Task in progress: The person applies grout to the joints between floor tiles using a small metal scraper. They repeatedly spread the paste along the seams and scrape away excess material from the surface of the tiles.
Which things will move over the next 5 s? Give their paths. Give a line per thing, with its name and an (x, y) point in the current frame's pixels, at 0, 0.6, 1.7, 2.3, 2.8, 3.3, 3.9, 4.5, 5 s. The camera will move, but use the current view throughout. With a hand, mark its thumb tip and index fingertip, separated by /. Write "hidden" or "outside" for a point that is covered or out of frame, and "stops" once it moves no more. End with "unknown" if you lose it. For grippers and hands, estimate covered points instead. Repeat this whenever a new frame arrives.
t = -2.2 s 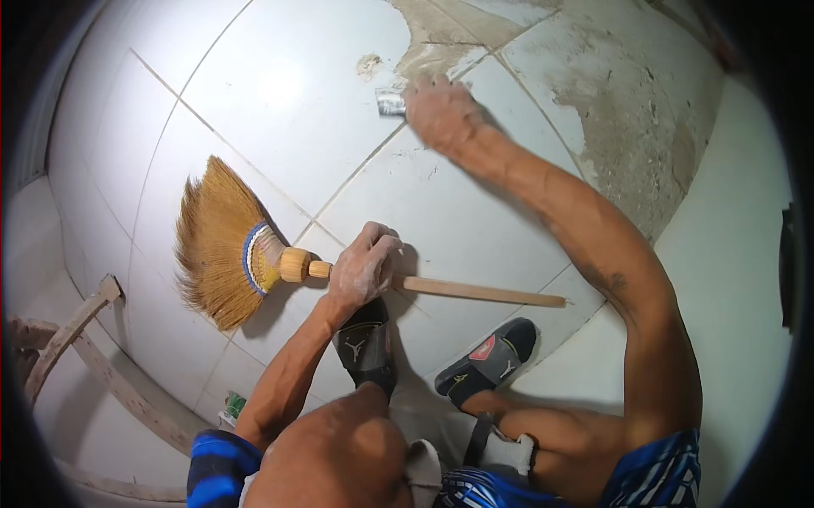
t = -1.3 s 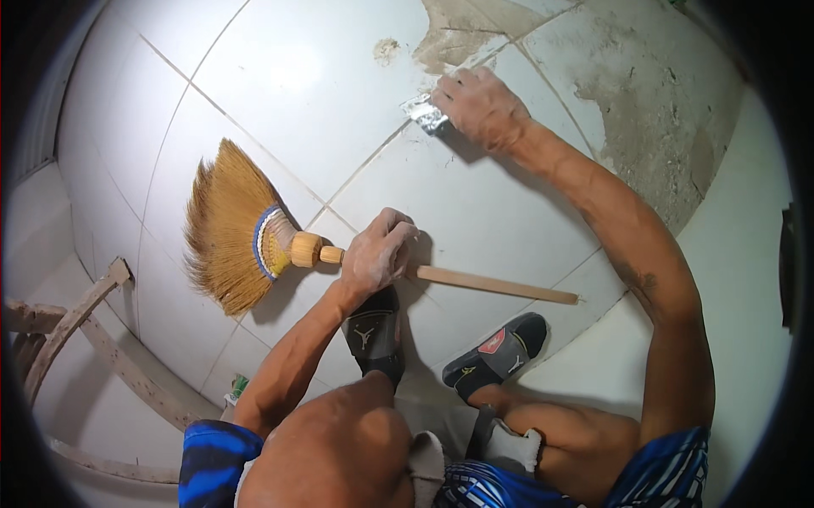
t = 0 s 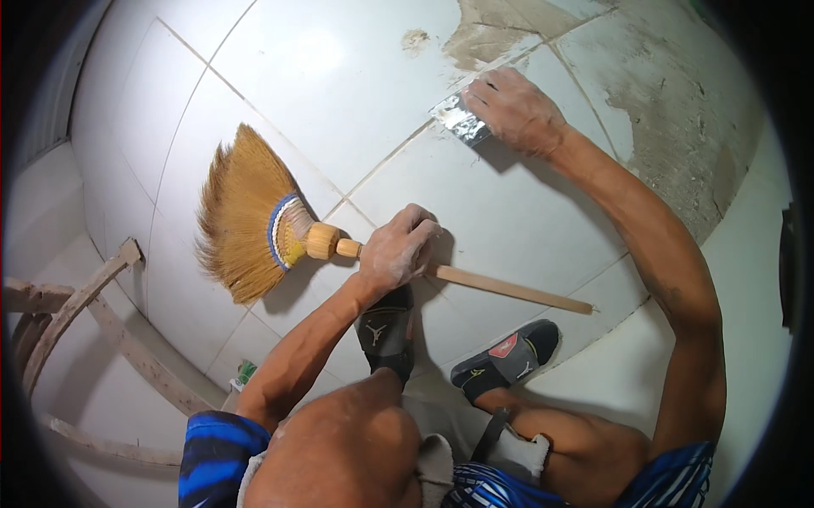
small metal scraper: (463, 119) (449, 116) (441, 61) (469, 70) (492, 55) (489, 59) (443, 52) (401, 47) (354, 87)
right hand: (481, 106)/(468, 97) (473, 112)/(466, 105) (464, 75)/(466, 69) (496, 72)/(485, 65) (522, 52)/(513, 51) (518, 69)/(507, 56) (466, 67)/(461, 60) (430, 59)/(430, 54) (376, 89)/(379, 80)

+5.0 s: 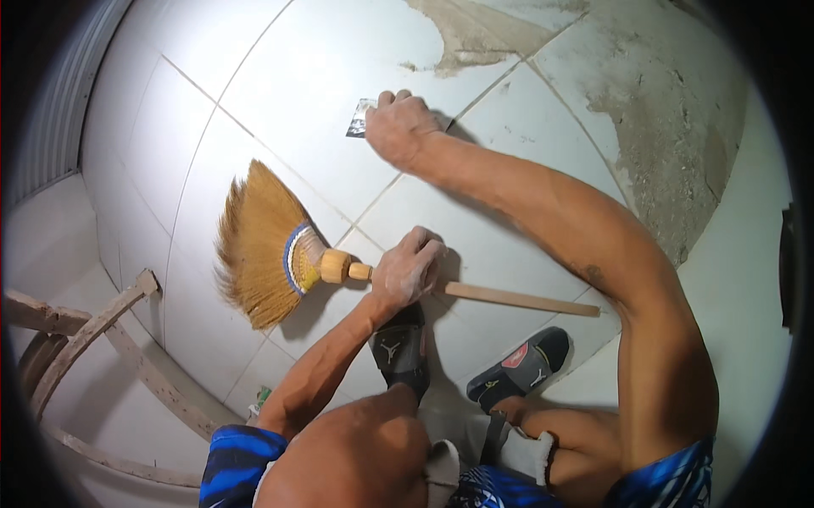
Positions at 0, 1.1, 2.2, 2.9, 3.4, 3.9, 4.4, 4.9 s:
small metal scraper: (365, 119) (406, 59) (402, 110) (468, 68) (479, 78) (489, 78) (464, 44) (477, 74)
right hand: (385, 120)/(387, 112) (427, 88)/(431, 87) (425, 106)/(427, 102) (494, 74)/(494, 73) (507, 87)/(502, 80) (502, 94)/(503, 88) (491, 68)/(488, 62) (494, 95)/(494, 88)

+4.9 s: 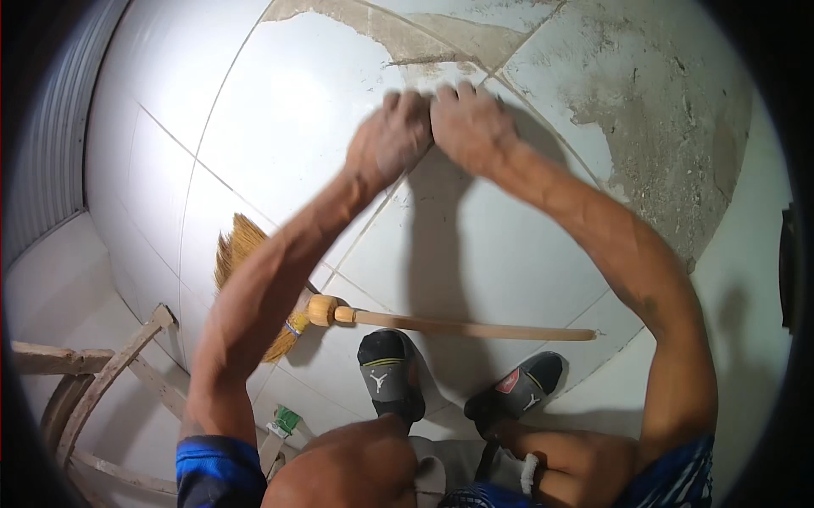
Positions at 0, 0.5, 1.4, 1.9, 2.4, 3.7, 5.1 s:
small metal scraper: (429, 98) (428, 103) (416, 47) (422, 47) (384, 93) (397, 76) (425, 98)
left hand: (414, 131)/(426, 113) (411, 143)/(425, 121) (400, 74)/(420, 54) (405, 68)/(424, 49) (391, 99)/(403, 107) (409, 72)/(401, 69) (440, 97)/(434, 95)
right hand: (450, 119)/(450, 110) (446, 128)/(446, 116) (438, 79)/(439, 76) (430, 85)/(428, 75) (414, 138)/(415, 108) (518, 254)/(513, 234) (521, 253)/(516, 240)

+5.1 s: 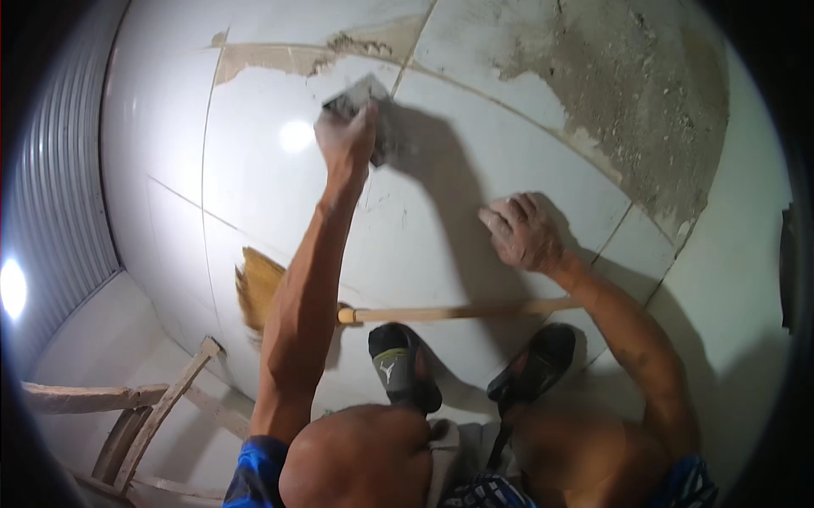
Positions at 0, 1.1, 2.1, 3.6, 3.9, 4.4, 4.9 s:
small metal scraper: (362, 107) (374, 84) (392, 92) (377, 83) (397, 91) (339, 94) (316, 94)
left hand: (374, 102)/(371, 101) (372, 74)/(361, 76) (377, 95)/(383, 83) (372, 97)/(380, 87) (385, 106)/(396, 97) (343, 113)/(353, 101) (325, 113)/(332, 99)

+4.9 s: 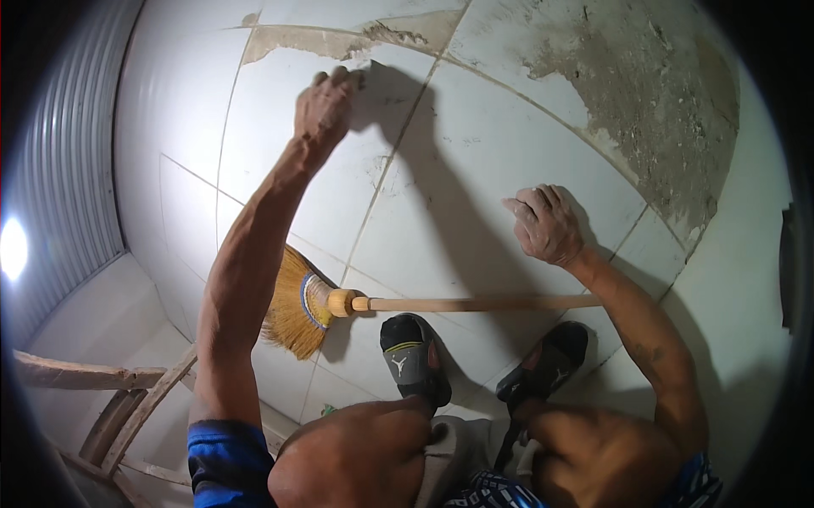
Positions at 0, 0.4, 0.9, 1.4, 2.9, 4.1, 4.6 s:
small metal scraper: (355, 80) (364, 84) (356, 67) (372, 68) (362, 72) (333, 66) (357, 83)
left hand: (362, 99)/(370, 87) (361, 86)/(368, 81) (352, 69)/(360, 61) (364, 67)/(370, 63) (350, 88)/(359, 79) (329, 81)/(328, 76) (302, 110)/(309, 106)
right hand: (526, 222)/(513, 203) (532, 218)/(518, 200) (526, 218)/(513, 201) (527, 218)/(516, 202) (530, 221)/(517, 205) (423, 173)/(405, 112) (370, 90)/(368, 78)

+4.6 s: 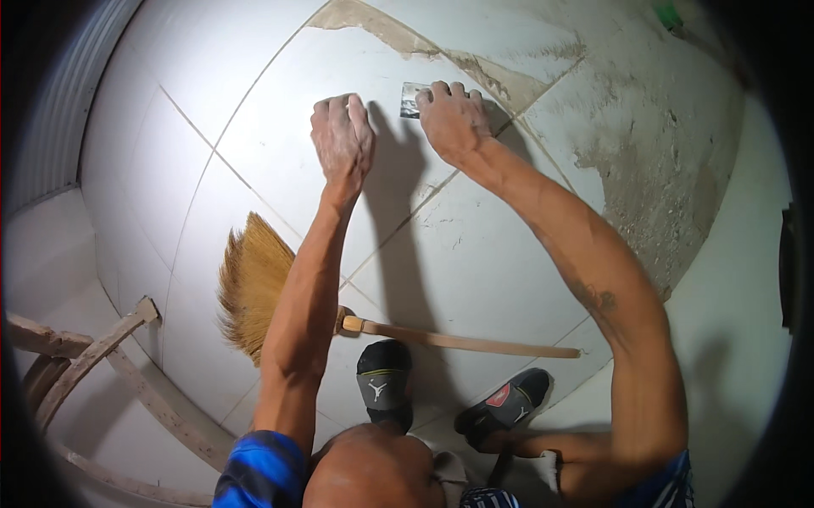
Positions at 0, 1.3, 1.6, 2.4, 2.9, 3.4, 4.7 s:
small metal scraper: (418, 100) (395, 76) (384, 66) (373, 54) (374, 36) (400, 36) (384, 64)
left hand: (358, 102)/(357, 100) (373, 140)/(353, 110) (370, 144)/(351, 115) (373, 145)/(353, 114) (379, 145)/(360, 115) (379, 141)/(360, 109) (370, 143)/(353, 115)
right hand: (429, 113)/(429, 100) (401, 69)/(408, 73) (395, 69)/(401, 69) (383, 55)/(389, 57) (383, 39)/(388, 41) (403, 54)/(409, 56) (394, 71)/(400, 73)

